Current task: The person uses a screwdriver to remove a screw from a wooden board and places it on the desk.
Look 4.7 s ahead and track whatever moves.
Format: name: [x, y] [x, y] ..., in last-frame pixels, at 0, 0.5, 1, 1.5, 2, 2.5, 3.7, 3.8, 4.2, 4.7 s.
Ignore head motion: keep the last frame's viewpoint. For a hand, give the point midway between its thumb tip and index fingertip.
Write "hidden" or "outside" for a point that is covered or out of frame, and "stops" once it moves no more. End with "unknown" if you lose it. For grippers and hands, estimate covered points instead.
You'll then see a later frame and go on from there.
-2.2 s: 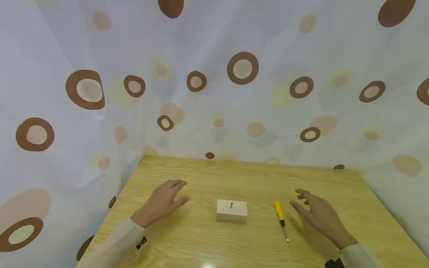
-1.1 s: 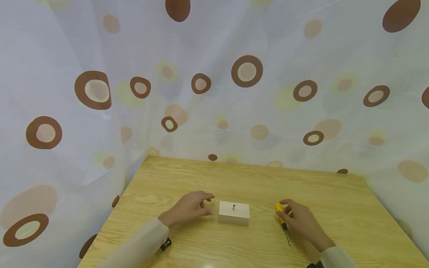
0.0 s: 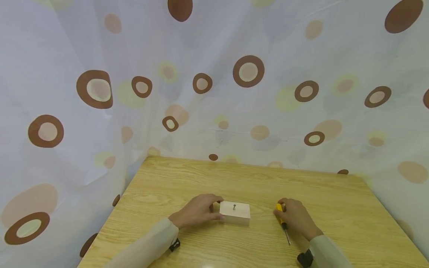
yellow-handled screwdriver: [283, 222] [283, 221] [282, 218] [278, 209] [274, 204] [269, 197] [247, 187] [247, 187] [242, 187] [239, 191]
right hand: [278, 205] [278, 203] [276, 199] [275, 189] [271, 184] [267, 180] [252, 172] [250, 172] [247, 172] [243, 176]

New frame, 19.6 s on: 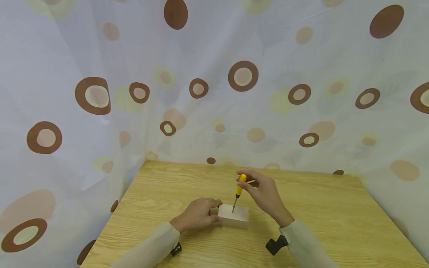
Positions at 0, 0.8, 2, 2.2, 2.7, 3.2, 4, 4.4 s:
yellow-handled screwdriver: [239, 192] [237, 191] [242, 189] [244, 189] [254, 192] [263, 197] [277, 208] [282, 213]
right hand: [240, 177] [241, 176] [247, 173] [249, 172] [255, 173] [264, 178] [276, 187] [281, 190]

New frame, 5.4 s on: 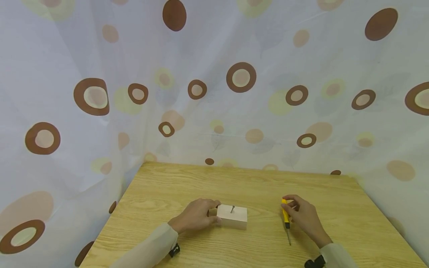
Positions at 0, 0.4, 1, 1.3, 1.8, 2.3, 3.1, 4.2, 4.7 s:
yellow-handled screwdriver: [287, 221] [287, 223] [288, 225] [290, 226] [291, 227] [292, 228] stops
small metal screw: [233, 209] [233, 209] [233, 209] [232, 209] [233, 210] [233, 211] [220, 206] [189, 209] [180, 214]
left hand: [227, 208] [227, 208] [232, 199] [238, 202] [240, 206] [241, 206] [227, 199] [199, 202] [191, 206]
right hand: [284, 198] [284, 201] [284, 202] [286, 204] [287, 205] [287, 205] stops

